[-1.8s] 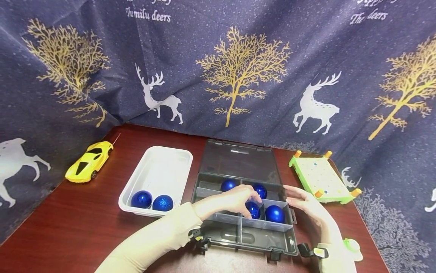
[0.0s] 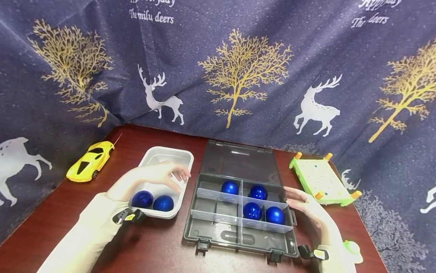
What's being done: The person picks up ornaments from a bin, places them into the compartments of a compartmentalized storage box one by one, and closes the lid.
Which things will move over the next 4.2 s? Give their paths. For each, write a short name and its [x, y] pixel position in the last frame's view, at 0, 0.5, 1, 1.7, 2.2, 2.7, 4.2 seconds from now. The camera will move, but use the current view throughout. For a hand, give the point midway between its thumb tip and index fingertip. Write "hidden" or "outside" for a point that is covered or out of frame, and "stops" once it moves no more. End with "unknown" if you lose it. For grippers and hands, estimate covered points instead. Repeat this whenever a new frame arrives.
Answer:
glittery blue ball ornament: [163, 204] [163, 204] [163, 204] [164, 203] [164, 202] [165, 187] [187, 164]
left hand: [183, 185] [172, 187] [169, 199] [165, 205] [165, 204] [165, 189] [187, 165]

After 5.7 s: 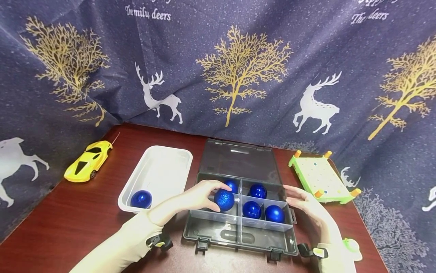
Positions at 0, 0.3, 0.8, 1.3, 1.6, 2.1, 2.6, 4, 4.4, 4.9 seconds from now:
left hand: [225, 201] [227, 203] [229, 204] [229, 205] [229, 205] [228, 205] [228, 204] [198, 179] [175, 178] [160, 191]

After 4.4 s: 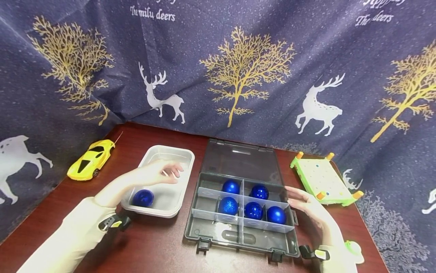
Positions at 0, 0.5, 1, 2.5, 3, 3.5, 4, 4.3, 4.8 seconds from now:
glossy blue ball ornament: [143, 199] [143, 199] [143, 199] [150, 192] [159, 179] [172, 170] [185, 174] [193, 178] [204, 187]
left hand: [178, 177] [162, 190] [153, 197] [152, 198] [160, 183] [174, 171] [186, 175] [195, 179] [206, 190]

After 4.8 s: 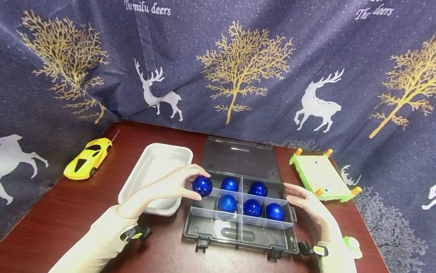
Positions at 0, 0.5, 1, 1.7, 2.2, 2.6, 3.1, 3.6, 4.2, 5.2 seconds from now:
glossy blue ball ornament: [202, 186] [208, 197] [209, 198] [208, 198] [208, 199] stops
left hand: [205, 189] [211, 199] [212, 197] [212, 200] [211, 201] [211, 201] [211, 201] [212, 198] [215, 170] [211, 136]

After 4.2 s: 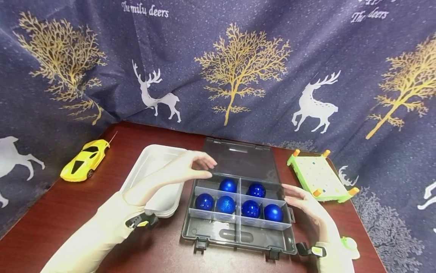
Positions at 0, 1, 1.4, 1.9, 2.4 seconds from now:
left hand: [213, 171] [209, 137] unknown

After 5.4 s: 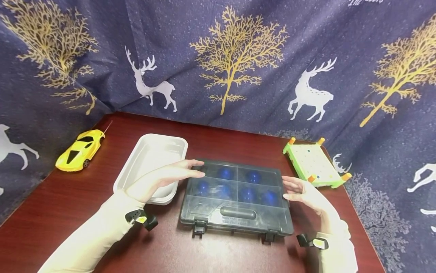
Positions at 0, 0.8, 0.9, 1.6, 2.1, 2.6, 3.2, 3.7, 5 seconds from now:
left hand: [203, 169] [200, 201] [199, 201] [199, 206] [201, 224] [201, 227] [202, 227] [205, 223] [206, 222]
right hand: [283, 187] [256, 188] [248, 192] [228, 210] [227, 210] [220, 214] stops

